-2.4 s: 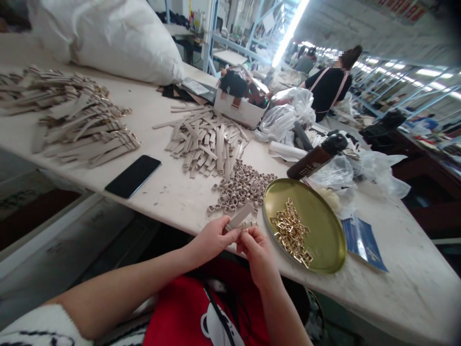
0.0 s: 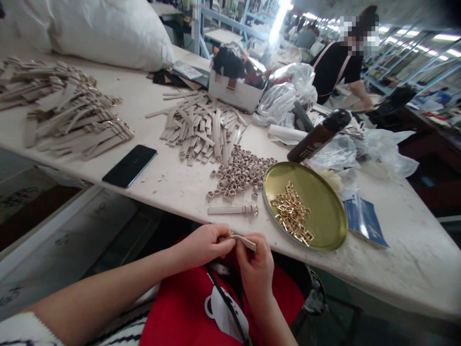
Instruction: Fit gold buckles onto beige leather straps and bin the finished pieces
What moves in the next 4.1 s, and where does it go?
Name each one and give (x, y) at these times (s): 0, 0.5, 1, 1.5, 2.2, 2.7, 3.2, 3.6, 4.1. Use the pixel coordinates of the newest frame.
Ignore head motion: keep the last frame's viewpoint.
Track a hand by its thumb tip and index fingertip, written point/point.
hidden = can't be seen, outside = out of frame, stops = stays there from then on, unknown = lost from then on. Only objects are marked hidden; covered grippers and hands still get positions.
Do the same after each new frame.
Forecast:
beige leather strap: (241, 239) (238, 221) (240, 209) (237, 229) (233, 238) (234, 244) (230, 260) stops
gold buckle: (232, 235) (231, 235) (230, 234) (229, 233) (239, 239) (251, 243) (247, 264) (248, 261) (246, 259)
small beige leather loop: hidden (255, 193) (248, 207) (232, 232) hidden hidden hidden hidden hidden
left hand: (235, 242)/(227, 250) (239, 221)/(236, 224) (238, 210)/(233, 216) (231, 237)/(236, 233) (236, 238)/(226, 236) (236, 250)/(237, 246) (236, 265)/(231, 264) (240, 264)/(228, 269) (237, 265)/(226, 273)
right hand: (240, 241)/(241, 244) (256, 200)/(253, 201) (252, 206)/(252, 211) (236, 231)/(237, 228) (239, 237)/(236, 239) (239, 239)/(239, 238) (235, 258)/(235, 260) (239, 255)/(238, 258) (239, 254)/(237, 258)

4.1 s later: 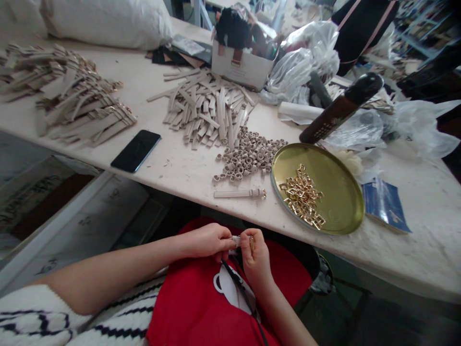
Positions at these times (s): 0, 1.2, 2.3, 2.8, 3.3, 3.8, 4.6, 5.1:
beige leather strap: (236, 241) (242, 232) (240, 191) stops
gold buckle: (251, 240) hidden hidden (263, 199) hidden hidden (264, 203) (264, 203)
beige leather strap: hidden hidden hidden (164, 117) (195, 238) (202, 222) (224, 228) (245, 204)
small beige leather loop: hidden hidden hidden hidden hidden (247, 183) (229, 226) (262, 197)
left hand: (243, 245)/(231, 252) (244, 233)/(232, 239) (200, 132)/(195, 130) (145, 96)/(143, 97) (220, 228)/(225, 222) (227, 201)/(234, 195) (231, 228)/(234, 209) (245, 209)/(245, 215)
right hand: (244, 235)/(243, 239) (252, 230)/(247, 223) (248, 197)/(259, 184) (256, 194)/(264, 183) (248, 176)/(246, 172) (245, 179)/(248, 186) (234, 223)/(232, 220) (263, 201)/(265, 191)

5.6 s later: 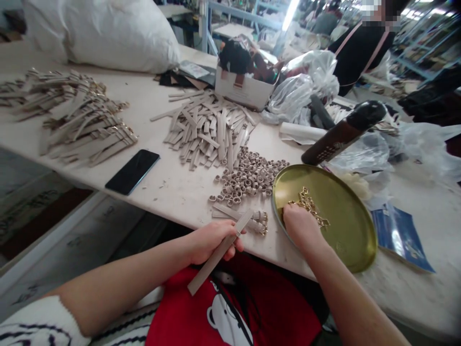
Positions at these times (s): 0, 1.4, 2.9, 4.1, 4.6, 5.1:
beige leather strap: (220, 252) (230, 248) (238, 270) (237, 268) (241, 264) (241, 266)
left hand: (237, 234)/(243, 234) (228, 265)/(226, 266) (236, 278)/(227, 283) (235, 277)/(227, 280) stops
right hand: (289, 213)/(287, 216) (229, 277)/(229, 256) (241, 271)/(235, 273) (237, 273)/(235, 272) (242, 265)/(238, 267) (240, 271)/(239, 272)

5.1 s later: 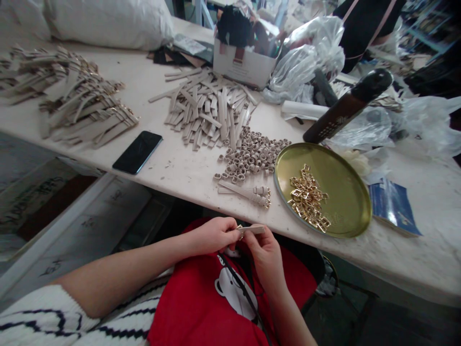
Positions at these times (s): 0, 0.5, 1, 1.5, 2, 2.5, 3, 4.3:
beige leather strap: (249, 229) (248, 228) (247, 201) (240, 201) (237, 220) (235, 218) (238, 216) (240, 228)
gold buckle: (241, 230) (244, 224) (240, 202) (234, 201) (235, 221) hidden hidden hidden
small beige leather loop: hidden hidden (273, 171) (270, 176) (255, 218) (247, 232) (238, 235) (249, 225)
left hand: (245, 235)/(237, 241) (252, 234)/(249, 227) (252, 204)/(250, 204) (244, 206)/(249, 200) (238, 226)/(247, 219) (238, 221)/(242, 215) (238, 218)/(238, 222) (239, 230)/(232, 238)
right hand: (248, 232)/(247, 234) (262, 225)/(253, 230) (274, 174)/(273, 174) (270, 178)/(271, 181) (255, 220)/(251, 213) (247, 232)/(240, 219) (237, 234)/(231, 229) (252, 226)/(248, 228)

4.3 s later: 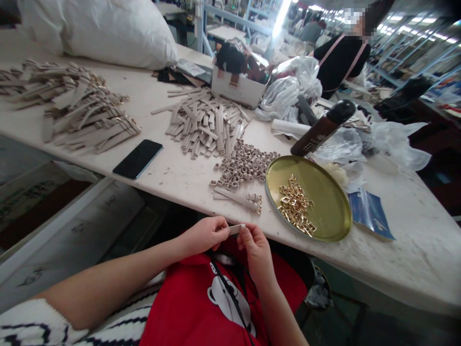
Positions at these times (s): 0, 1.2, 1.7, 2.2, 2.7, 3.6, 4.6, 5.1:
beige leather strap with gold buckle: (226, 198) (226, 198) (226, 198) (226, 198) (226, 198) (226, 198) (224, 186) (223, 180)
beige leather strap: (237, 199) (237, 199) (237, 199) (237, 199) (237, 199) (237, 199) (227, 188) (222, 182)
beige leather strap: (233, 230) (236, 220) (233, 228) (237, 226) (233, 226) (226, 254) (248, 202) (220, 183)
gold buckle: hidden hidden hidden (229, 227) (237, 229) (242, 252) hidden hidden
small beige leather loop: (242, 227) (245, 222) (239, 225) (233, 227) hidden hidden hidden hidden
left hand: (233, 231)/(226, 239) (234, 222)/(229, 231) (233, 229)/(229, 238) (230, 229)/(232, 225) (234, 226)/(229, 224) (229, 260)/(226, 257) (243, 200)/(242, 200) (206, 171)/(208, 172)
right hand: (245, 227)/(241, 230) (248, 222)/(245, 222) (240, 226)/(241, 225) (244, 225)/(235, 226) (240, 226)/(234, 224) (232, 250)/(230, 249) (257, 200)/(255, 196) (260, 205)/(262, 197)

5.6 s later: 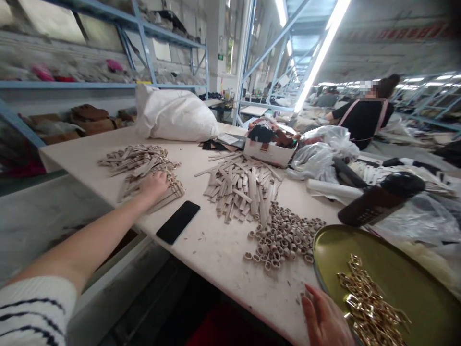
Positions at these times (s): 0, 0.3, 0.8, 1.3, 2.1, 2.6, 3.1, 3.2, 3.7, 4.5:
beige leather strap: hidden hidden (263, 284) outside (263, 322) (258, 338) (268, 340) (268, 342) (258, 270) (255, 312)
small beige leather loop: hidden hidden hidden hidden hidden (281, 268) (299, 306) (300, 310) (284, 328) (302, 333)
left hand: (178, 182)/(176, 184) (234, 208)/(230, 207) (259, 304)/(247, 298) outside (276, 308)/(279, 302) (272, 322)/(277, 312) (291, 320)/(291, 329) (288, 316)/(288, 322) (258, 258)/(252, 242) (304, 343)/(302, 336)
right hand: (304, 303)/(307, 289) (301, 302)/(307, 288) (320, 311)/(314, 295) (309, 326)/(311, 338) (295, 267)/(290, 260) (289, 273)/(282, 267) (304, 309)/(299, 294) (306, 310)/(297, 297) (288, 328)/(282, 312) (307, 337)/(302, 324)

